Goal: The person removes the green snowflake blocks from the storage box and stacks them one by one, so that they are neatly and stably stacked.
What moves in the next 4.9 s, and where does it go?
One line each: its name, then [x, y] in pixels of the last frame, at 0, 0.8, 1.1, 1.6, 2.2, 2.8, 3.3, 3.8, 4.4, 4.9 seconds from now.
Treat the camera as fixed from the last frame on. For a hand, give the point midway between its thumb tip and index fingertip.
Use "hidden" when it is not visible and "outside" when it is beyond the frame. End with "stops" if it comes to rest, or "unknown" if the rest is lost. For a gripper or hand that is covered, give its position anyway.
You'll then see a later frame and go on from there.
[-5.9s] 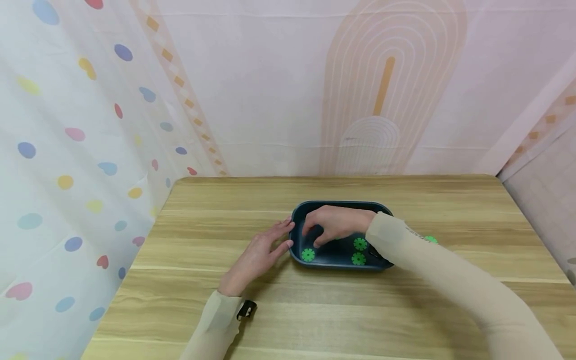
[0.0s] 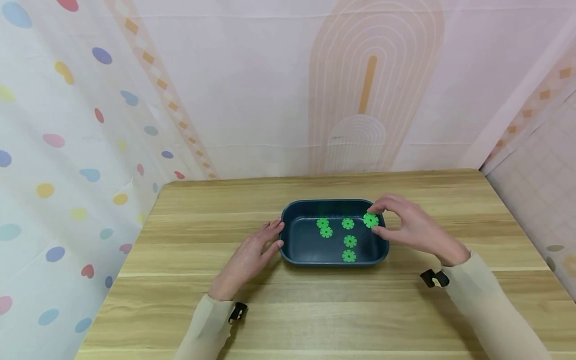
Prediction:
green snowflake block: [371, 220] [397, 225] [402, 227] [410, 228] [419, 230] [420, 232] stops
right hand: [357, 222] [382, 228] [387, 229] [393, 229] [404, 231] [404, 232] stops

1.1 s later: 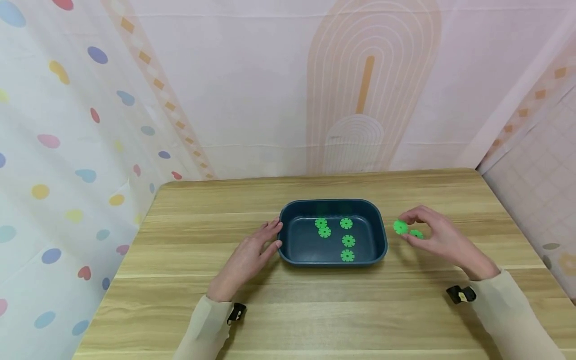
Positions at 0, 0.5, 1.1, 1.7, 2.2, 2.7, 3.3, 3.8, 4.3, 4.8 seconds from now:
green snowflake block: [400, 227] [408, 227] [418, 230] [418, 231] stops
right hand: [386, 228] [392, 228] [402, 230] stops

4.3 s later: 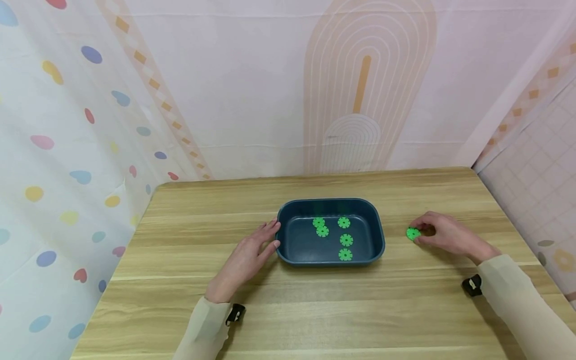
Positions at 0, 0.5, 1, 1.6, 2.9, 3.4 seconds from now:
right hand: [397, 233] [398, 232] [400, 220] [377, 218] [317, 227] unknown

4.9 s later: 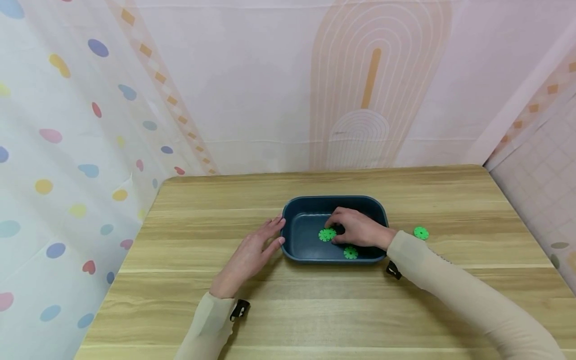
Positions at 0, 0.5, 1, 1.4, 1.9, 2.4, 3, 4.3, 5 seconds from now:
green snowflake block: [329, 233] [330, 230] [333, 228] [339, 224] [350, 222] [363, 222] [378, 221] [407, 219] [419, 221]
right hand: [314, 235] [315, 231] [318, 228] [324, 224] [335, 224] [347, 223] [362, 222] [389, 219] [402, 221]

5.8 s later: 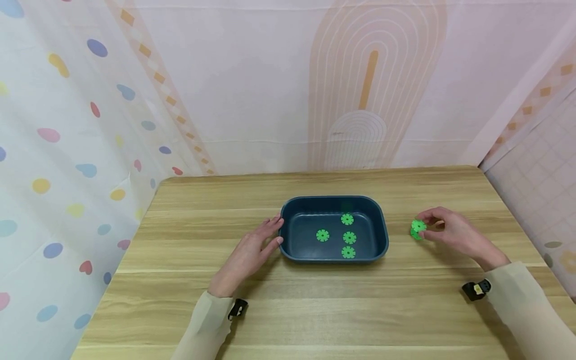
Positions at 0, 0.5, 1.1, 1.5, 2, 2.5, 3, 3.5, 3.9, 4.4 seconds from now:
right hand: [402, 226] [403, 229] [400, 231] [400, 232] [400, 232] [400, 232] [399, 232] [400, 231] [406, 223] [389, 220]

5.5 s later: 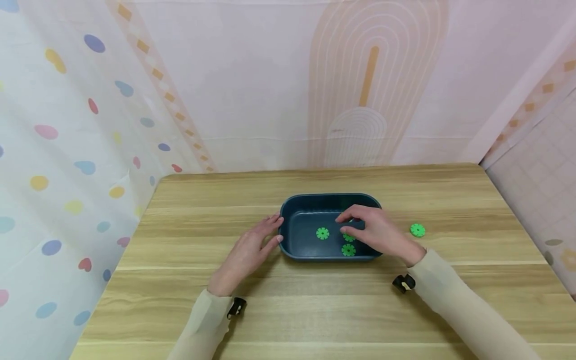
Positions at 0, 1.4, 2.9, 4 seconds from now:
right hand: [326, 226] [307, 234] stops

